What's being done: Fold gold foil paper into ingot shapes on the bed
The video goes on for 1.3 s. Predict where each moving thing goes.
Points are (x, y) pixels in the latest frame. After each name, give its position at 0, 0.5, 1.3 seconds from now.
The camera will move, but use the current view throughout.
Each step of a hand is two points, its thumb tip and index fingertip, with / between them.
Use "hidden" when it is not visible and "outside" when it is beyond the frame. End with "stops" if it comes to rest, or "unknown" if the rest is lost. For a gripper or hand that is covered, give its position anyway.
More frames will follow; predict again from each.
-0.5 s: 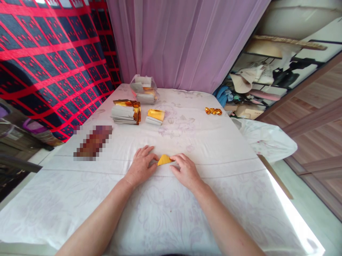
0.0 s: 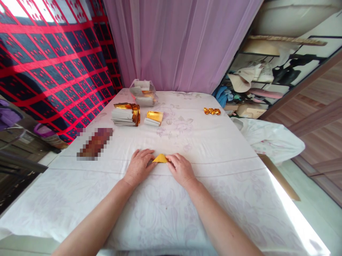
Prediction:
folded gold foil paper: (160, 159) (164, 150) (170, 140)
left hand: (155, 163)/(155, 160) (158, 149)/(158, 153) (167, 138)/(166, 143)
right hand: (169, 163)/(165, 159) (173, 151)/(168, 150) (176, 141)/(174, 141)

